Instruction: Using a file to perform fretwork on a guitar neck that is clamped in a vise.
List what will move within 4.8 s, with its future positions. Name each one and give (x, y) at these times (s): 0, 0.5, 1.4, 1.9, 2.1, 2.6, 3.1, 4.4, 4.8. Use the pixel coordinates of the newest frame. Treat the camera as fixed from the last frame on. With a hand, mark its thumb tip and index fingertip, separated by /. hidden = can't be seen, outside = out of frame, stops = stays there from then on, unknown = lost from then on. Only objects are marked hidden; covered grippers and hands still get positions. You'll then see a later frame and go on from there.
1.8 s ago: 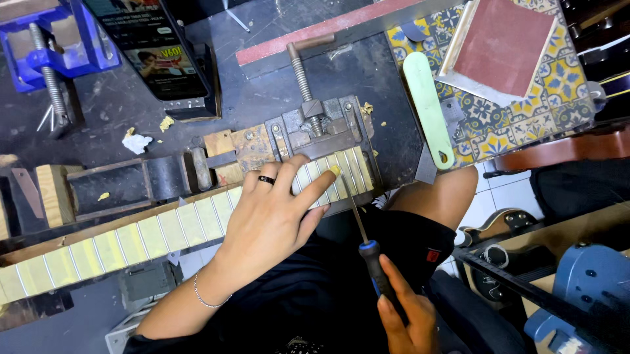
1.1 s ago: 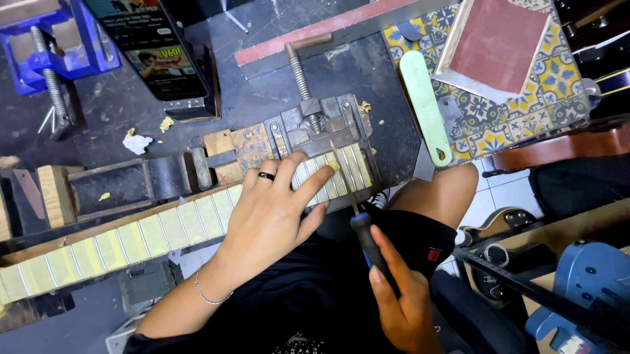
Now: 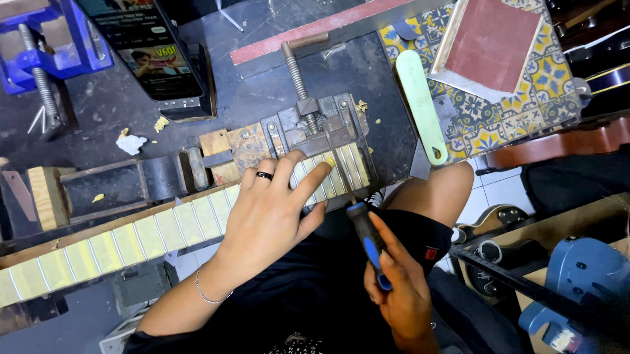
metal file with black and blue handle: (357, 212) (363, 236) (366, 241) (366, 238) (364, 237) (364, 236) (365, 234) (360, 226) (360, 220)
left hand: (323, 201)/(323, 166) (321, 203)/(331, 176) (350, 226)/(340, 197) (344, 219)/(338, 198) (341, 216)/(337, 197) (339, 215)/(337, 195) (341, 215)/(337, 195) (339, 208)/(334, 185) (341, 199)/(334, 176)
right hand: (384, 252)/(372, 215) (381, 284)/(371, 241) (383, 288)/(375, 246) (383, 284)/(376, 243) (382, 283)/(374, 240) (380, 282)/(375, 240) (380, 280)/(375, 237) (363, 281)/(368, 232) (369, 271)/(368, 224)

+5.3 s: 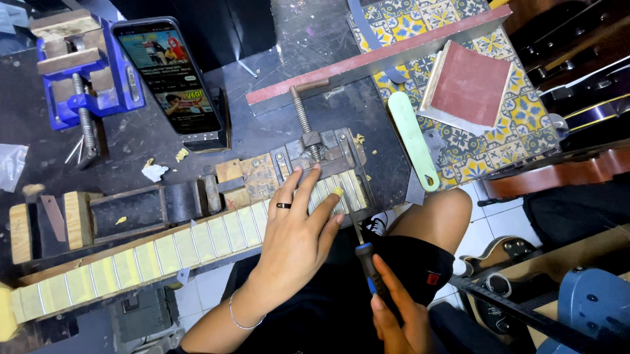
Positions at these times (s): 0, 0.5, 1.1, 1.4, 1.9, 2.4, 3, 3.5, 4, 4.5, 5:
metal file with black and blue handle: (364, 251) (364, 255) (369, 270) (361, 245) (368, 263) (369, 259) (365, 243) (357, 271) (351, 280) stops
left hand: (340, 215)/(337, 196) (348, 221)/(341, 204) (352, 238)/(348, 215) (346, 212)/(338, 195) (349, 233)/(345, 217) (349, 228)/(344, 215) (345, 213)/(339, 203) (346, 227)/(356, 238) (343, 267)/(364, 254) (333, 270)/(361, 247) (322, 271)/(350, 240)
right hand: (378, 297)/(375, 255) (380, 302)/(375, 261) (384, 317)/(381, 276) (376, 287)/(372, 251) (382, 306)/(379, 270) (384, 301)/(381, 265) (382, 289)/(379, 251) (377, 327)/(371, 276) (369, 336)/(368, 287) (368, 336)/(364, 285) (356, 331)/(364, 286)

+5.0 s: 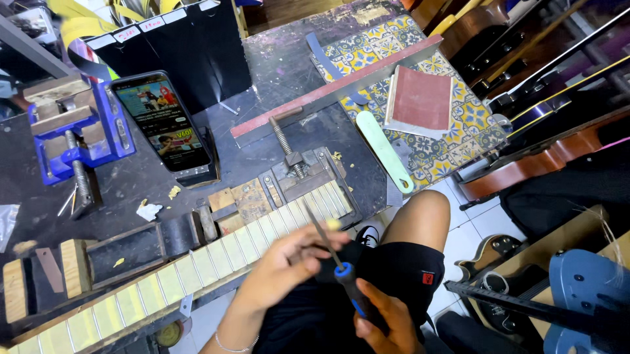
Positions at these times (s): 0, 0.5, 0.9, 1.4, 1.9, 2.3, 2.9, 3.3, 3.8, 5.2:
metal file with black and blue handle: (344, 270) (347, 265) (334, 282) (330, 284) (329, 282) (339, 284) (346, 281) (334, 291) (322, 290) (319, 289)
left hand: (319, 261)/(340, 236) (306, 249)/(317, 220) (261, 213)/(270, 199) (264, 226)/(254, 202) (270, 240)/(268, 203) (281, 235)/(284, 205) (316, 254)/(317, 215) (275, 231)/(268, 211) (255, 229)/(245, 205) (283, 260)/(280, 225)
right hand: (360, 324)/(360, 280) (361, 311)/(364, 274) (363, 325)/(356, 287) (362, 327)/(352, 290) (361, 327)/(352, 287) (370, 329)/(360, 289) (373, 328)/(365, 288) (367, 331)/(357, 295) (356, 331)/(344, 294) (352, 332)/(342, 294)

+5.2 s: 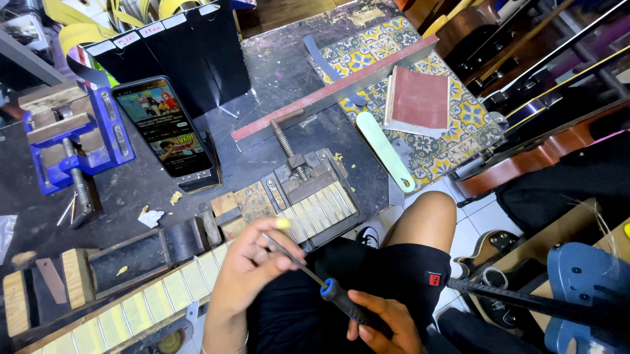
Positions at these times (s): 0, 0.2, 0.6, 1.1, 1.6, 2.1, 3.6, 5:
metal file with black and blue handle: (328, 288) (325, 288) (326, 287) (328, 288) (328, 285) (329, 283) (337, 275) (366, 264)
left hand: (291, 260)/(287, 226) (295, 257)/(291, 234) (307, 268)/(304, 241) (298, 260)/(292, 239) (299, 259)/(292, 239) (305, 256)/(302, 236) (322, 258)/(328, 240) (278, 232)/(319, 210)
right hand: (362, 330)/(351, 292) (359, 331)/(348, 293) (360, 329)/(350, 291) (364, 328)/(352, 291) (362, 327)/(351, 290) (363, 323)/(351, 286) (370, 317)/(358, 281) (391, 302)/(381, 266)

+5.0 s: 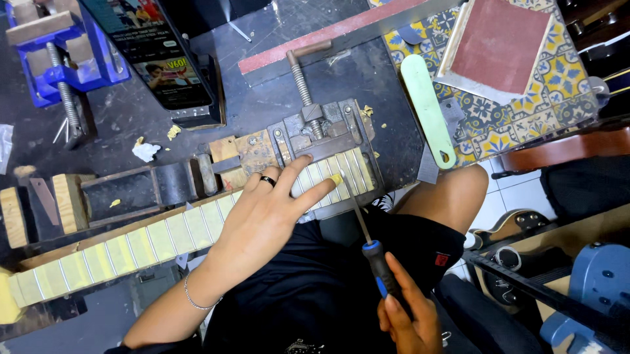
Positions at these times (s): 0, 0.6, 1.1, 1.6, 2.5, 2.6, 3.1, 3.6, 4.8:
metal file with black and blue handle: (372, 249) (372, 249) (372, 248) (374, 251) (373, 250) (368, 237) (365, 230) (361, 214) (371, 249)
left hand: (274, 199)/(326, 182) (275, 199)/(329, 181) (281, 202)/(327, 176) (287, 197)/(328, 173) (288, 199)/(327, 172) stops
right hand: (390, 298)/(389, 253) (386, 298)/(382, 259) (385, 296)/(385, 260) (391, 299)/(388, 263) (390, 298)/(386, 260) (382, 285)/(381, 246) (379, 280)/(377, 238) (389, 254)/(371, 217) (395, 293)/(382, 250)

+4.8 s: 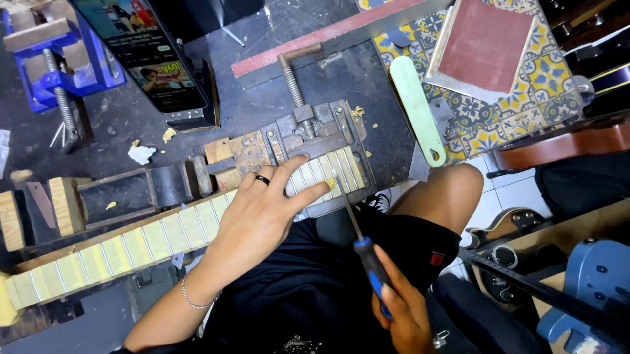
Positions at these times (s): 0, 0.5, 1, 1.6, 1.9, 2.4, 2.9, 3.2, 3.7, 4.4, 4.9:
metal file with black and blue handle: (363, 245) (364, 254) (360, 246) (352, 222) (369, 257) (367, 248) (365, 241) (361, 243) (356, 232) (354, 223) (360, 224)
left hand: (278, 200)/(322, 185) (275, 204)/(326, 195) (281, 204)/(326, 192) (281, 201)/(324, 188) (277, 202)/(321, 185) (277, 199)/(325, 194) (279, 203)/(326, 193) (276, 202)/(325, 185) (290, 198)/(320, 177) (286, 204)/(318, 171) (285, 202)/(318, 169)
right hand: (386, 287)/(374, 246) (384, 297)/(374, 258) (376, 289)/(370, 251) (372, 262)/(365, 225) (393, 297)/(383, 260) (391, 291)/(383, 253) (387, 285)/(377, 246) (374, 290)/(369, 253) (370, 280)/(366, 242) (372, 272)/(367, 232) (387, 265)/(376, 225)

